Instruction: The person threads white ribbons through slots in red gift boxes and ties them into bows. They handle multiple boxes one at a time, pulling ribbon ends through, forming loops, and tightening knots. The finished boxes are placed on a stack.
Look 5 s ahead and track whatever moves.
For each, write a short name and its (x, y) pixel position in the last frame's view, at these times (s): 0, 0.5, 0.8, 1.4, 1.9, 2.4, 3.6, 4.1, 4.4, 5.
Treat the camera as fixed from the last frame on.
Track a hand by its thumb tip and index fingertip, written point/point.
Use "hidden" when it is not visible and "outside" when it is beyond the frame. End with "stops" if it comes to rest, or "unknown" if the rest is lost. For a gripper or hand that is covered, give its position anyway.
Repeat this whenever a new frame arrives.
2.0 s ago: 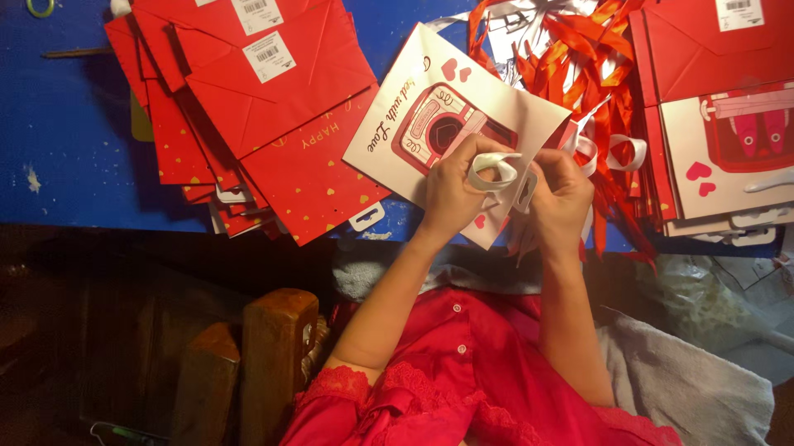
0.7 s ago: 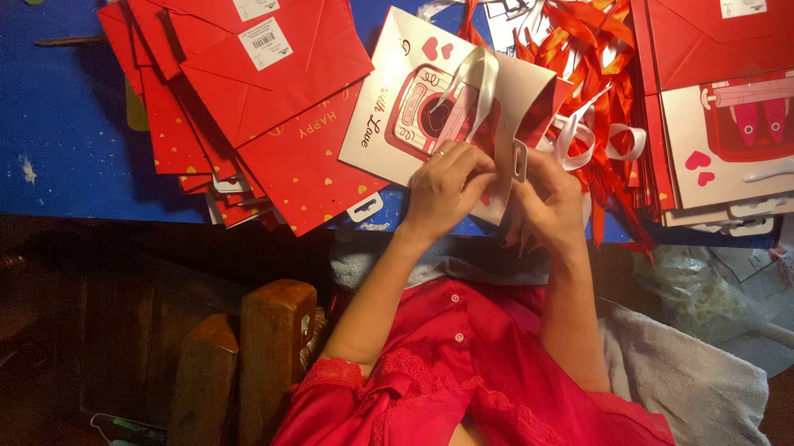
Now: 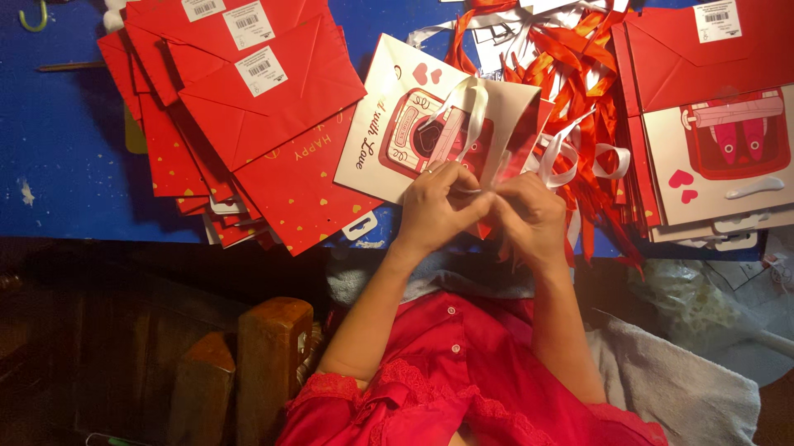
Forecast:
white ribbon handle: (468, 111) (466, 138) (466, 135) (467, 136) (496, 179) (465, 164) (499, 191) (488, 186) (499, 189) (507, 197)
left hand: (492, 196)/(470, 188) (480, 185)/(470, 189) (478, 185)/(468, 185) (483, 188)/(474, 190) (485, 187)/(474, 189) (485, 187)/(473, 188) (485, 188)/(476, 189) (483, 187)/(472, 191) (485, 188)/(472, 190) (487, 193)/(474, 195)
right hand: (494, 198)/(493, 189) (533, 178)/(545, 169) (485, 192)/(497, 177) (490, 192)/(500, 188) (521, 183)/(536, 171) (489, 191)/(497, 184) (494, 192)/(500, 186) (489, 193)/(494, 180) (502, 191)/(509, 186) (491, 193)/(500, 182)

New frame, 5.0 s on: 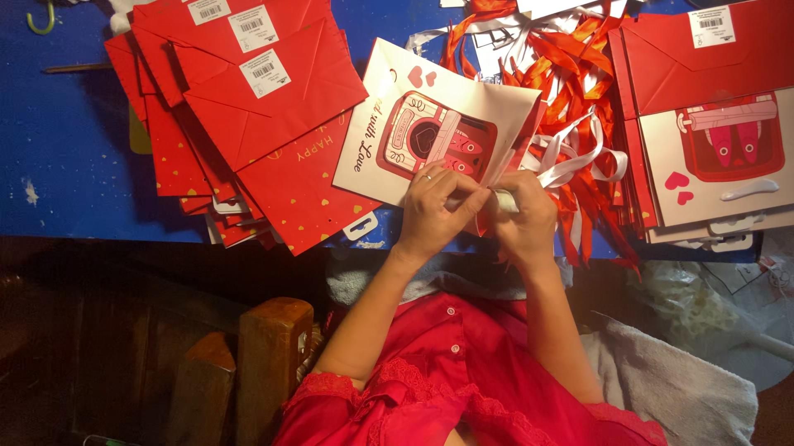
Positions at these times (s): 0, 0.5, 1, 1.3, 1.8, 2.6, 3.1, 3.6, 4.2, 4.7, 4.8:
white and red gift bag with sardine tin print: (439, 136) (440, 137) (442, 140) (442, 140) (442, 141) (440, 142) (435, 146) (414, 152) (384, 137) (410, 161) (415, 165)
white ribbon handle: (504, 198) (506, 201) (523, 209) (526, 196) (521, 208) (523, 211) (570, 216) hidden hidden hidden hidden
left hand: (485, 194)/(472, 196) (474, 194)/(484, 178) (481, 200)/(479, 192) (479, 199)/(477, 189) (479, 195)/(480, 190) (488, 196)/(486, 189) (495, 212)/(484, 170) (428, 211)/(432, 186) (348, 217)/(347, 194) (396, 245)/(408, 209) (406, 228)/(425, 201)
right hand: (488, 194)/(497, 183) (495, 197)/(505, 186) (509, 197)/(522, 191) (498, 198)/(510, 184) (501, 196)/(510, 197) (507, 196)/(517, 195) (553, 184)/(569, 184) (530, 204)/(548, 174) (451, 173)/(475, 121) (464, 197)/(457, 166) (474, 199)/(465, 174)

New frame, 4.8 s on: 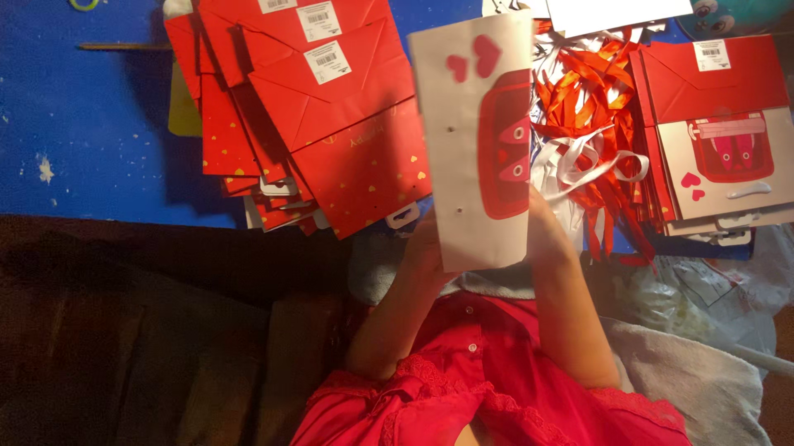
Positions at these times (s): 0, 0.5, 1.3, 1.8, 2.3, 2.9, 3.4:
white and red gift bag with sardine tin print: (478, 142) (525, 144) (600, 117) (420, 98) (325, 77) (320, 80) (273, 107)
left hand: (460, 204)/(475, 182) (462, 233)/(459, 216) (500, 213)/(512, 179) (381, 202)/(376, 190) (375, 176)/(367, 155) (420, 173)/(392, 123) (455, 185)/(446, 136)
right hand: (513, 185)/(501, 164) (573, 152)/(559, 154) (619, 150)/(571, 112) (546, 93)/(509, 60) (406, 74)/(411, 29) (417, 110)/(407, 82) (503, 158)/(509, 123)

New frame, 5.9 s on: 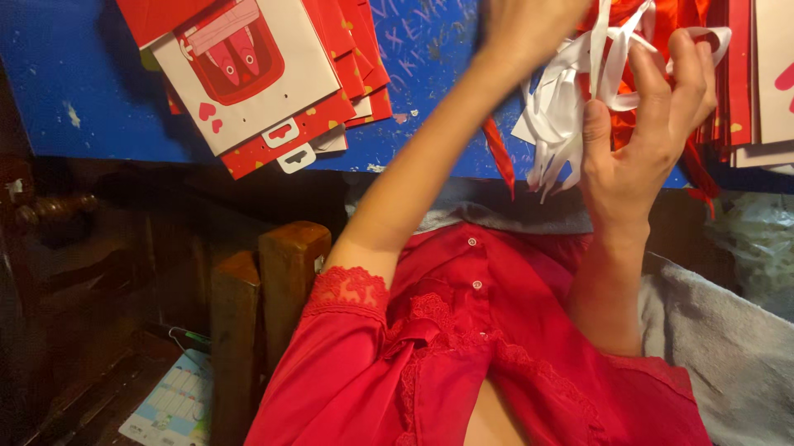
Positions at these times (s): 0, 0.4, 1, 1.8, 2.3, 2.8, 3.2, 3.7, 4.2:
white and red gift bag with sardine tin print: (775, 74) (775, 74) (775, 74) outside outside (485, 10) (443, 27) stops
white ribbon handle: outside outside outside outside (748, 67) (587, 49) (544, 46) (545, 42) (538, 43)
pile of red and white ribbons: (595, 74) (641, 67) (649, 48) outside stops
right hand: (585, 100)/(634, 49) (626, 106)/(665, 66) (643, 127)/(655, 101) outside outside (590, 104)/(567, 64) (549, 91)/(570, 29) (547, 82)/(565, 24) (583, 23)/outside

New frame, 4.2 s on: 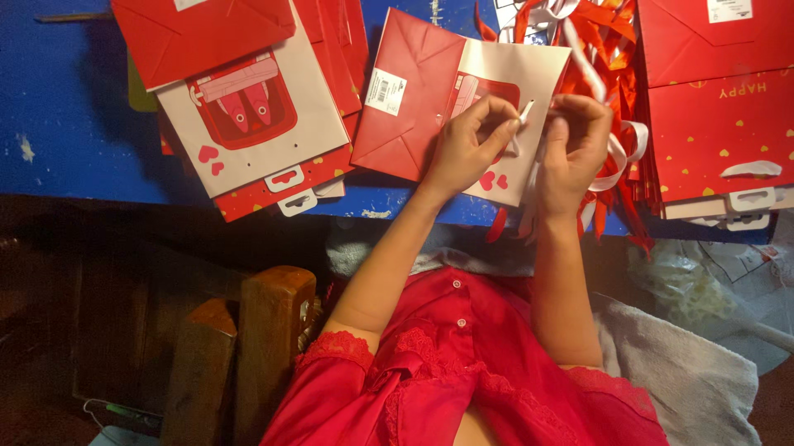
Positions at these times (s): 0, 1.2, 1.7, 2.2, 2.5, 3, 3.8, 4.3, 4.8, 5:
white and red gift bag with sardine tin print: (457, 109) (445, 108) stops
white ribbon handle: (520, 126) (499, 123) (490, 104) (484, 105) (486, 94) (470, 98) (461, 100) (457, 99) (452, 100) (449, 101)
left hand: (517, 123)/(516, 121) (498, 107)/(496, 102) (493, 106)/(474, 71) (490, 92)/(491, 94) (508, 102)/(494, 91) (492, 93)/(487, 86) (500, 101)/(497, 99) (506, 107)/(501, 83) (497, 102)/(501, 95) (495, 100)/(500, 94)
right hand: (556, 117)/(569, 95) (530, 107)/(534, 106) (524, 105)/(531, 84) (520, 106)/(520, 90) (519, 105)/(518, 92) (518, 109)/(517, 96) (515, 110)/(515, 95) (521, 112)/(518, 95) (520, 107)/(523, 91) (518, 105)/(519, 97)

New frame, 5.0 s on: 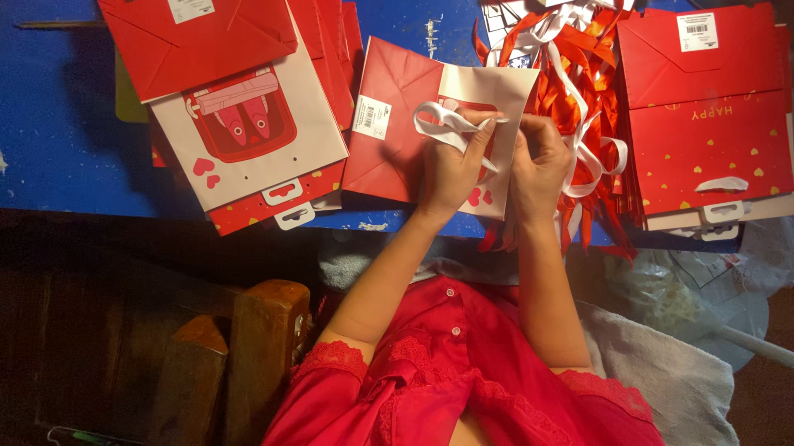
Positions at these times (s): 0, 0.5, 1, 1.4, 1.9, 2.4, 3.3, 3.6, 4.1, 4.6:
white ribbon handle: (448, 123) (448, 123) (472, 86) (459, 100) (459, 98) (462, 106) (462, 118) (500, 165) (465, 131) (464, 137)
left hand: (492, 123)/(496, 117) (485, 122)/(493, 120) (483, 158)/(486, 140) (484, 169)/(478, 163) (484, 171)/(477, 165) (503, 181)/(470, 170) (487, 171)/(472, 173) stops
right hand: (512, 127)/(513, 120) (515, 127)/(516, 121) (514, 128)/(512, 119) (505, 145)/(503, 131) (502, 184)/(492, 158) (499, 191)/(491, 164) (499, 174)/(505, 153) (521, 159)/(523, 158) (494, 175)/(498, 166) (496, 171)/(504, 155)

